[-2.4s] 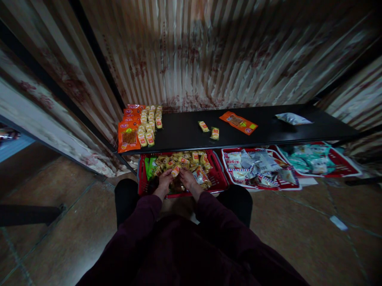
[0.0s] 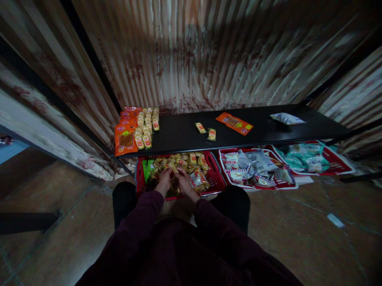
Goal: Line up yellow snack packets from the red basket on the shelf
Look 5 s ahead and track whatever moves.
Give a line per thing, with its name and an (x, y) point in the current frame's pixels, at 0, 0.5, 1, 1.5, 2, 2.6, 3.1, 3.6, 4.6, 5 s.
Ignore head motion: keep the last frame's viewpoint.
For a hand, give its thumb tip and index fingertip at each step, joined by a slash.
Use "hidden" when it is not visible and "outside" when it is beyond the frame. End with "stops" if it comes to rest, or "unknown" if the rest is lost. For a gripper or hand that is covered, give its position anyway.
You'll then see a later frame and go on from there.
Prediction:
right hand: (176, 174)/(177, 170) (175, 175)/(175, 170) (173, 177)/(173, 171) (176, 174)/(174, 170) (175, 173)/(173, 168) (174, 173)/(170, 170) (173, 173)/(169, 168) (175, 174)/(170, 168) (174, 171)/(174, 166) (176, 169)/(176, 165)

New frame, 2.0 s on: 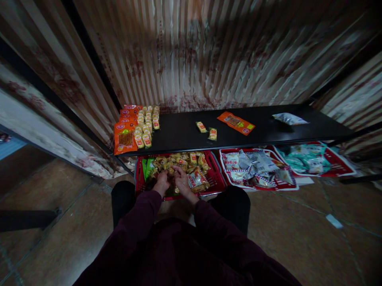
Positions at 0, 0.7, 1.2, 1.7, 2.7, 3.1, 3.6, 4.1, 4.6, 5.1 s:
small yellow snack packet with red label: (171, 172) (171, 171) (170, 171) (171, 171) (173, 165) (174, 165) (170, 154) (165, 141) (161, 132) (160, 130)
right hand: (175, 173)/(173, 167) (173, 173)/(170, 169) (173, 172)/(169, 168) (175, 173)/(170, 168) (173, 170)/(174, 166) (176, 169)/(176, 164) (172, 161)/(173, 157) (167, 146)/(167, 142) (164, 138)/(163, 135) (162, 136)/(162, 133)

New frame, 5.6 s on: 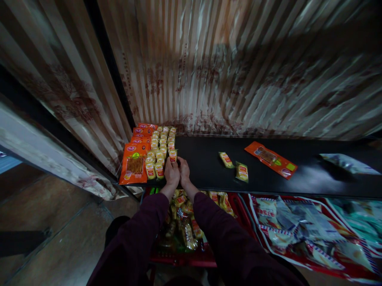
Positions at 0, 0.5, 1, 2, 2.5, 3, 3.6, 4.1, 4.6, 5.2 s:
left hand: (173, 162)/(170, 157) (174, 161)/(171, 157) (174, 161)/(172, 156) (182, 180)/(183, 173) (193, 212)/(195, 204) unknown
right hand: (176, 164)/(176, 158) (175, 161)/(174, 156) (175, 161)/(174, 155) (186, 182)/(181, 175) (194, 211)/(190, 204) (200, 230)/(195, 219) (201, 226)/(199, 218) (198, 224)/(196, 217) unknown

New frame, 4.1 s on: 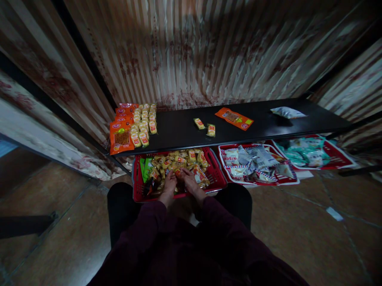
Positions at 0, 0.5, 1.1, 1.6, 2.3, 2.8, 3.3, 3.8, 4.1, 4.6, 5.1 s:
small yellow snack packet with red label: (178, 173) (177, 175) (176, 173) (177, 172) (176, 171) (174, 171) (173, 171) (170, 171) (168, 172) (169, 172) (173, 169)
left hand: (177, 179)/(174, 170) (176, 177)/(172, 170) (176, 178)/(171, 175) (175, 181)/(173, 179) (175, 180)/(173, 176) (173, 179)/(173, 175) (175, 177)/(174, 175) (170, 177)/(171, 175) (168, 177)/(169, 174) (168, 176)/(168, 173) (172, 178)/(170, 171)

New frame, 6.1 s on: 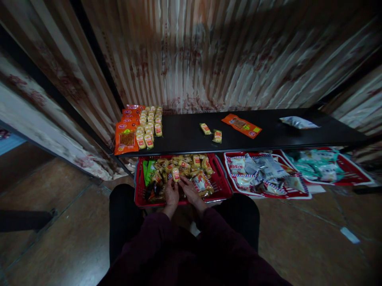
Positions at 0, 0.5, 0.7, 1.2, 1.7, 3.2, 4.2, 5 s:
small yellow snack packet with red label: (175, 174) (176, 175) (176, 173) (172, 164) (166, 150) (161, 133) (158, 132) (158, 133)
right hand: (178, 180)/(177, 176) (178, 180)/(177, 177) (178, 179)/(177, 176) (174, 170)/(175, 165) (168, 155)/(168, 151) (163, 139)/(163, 136) stops

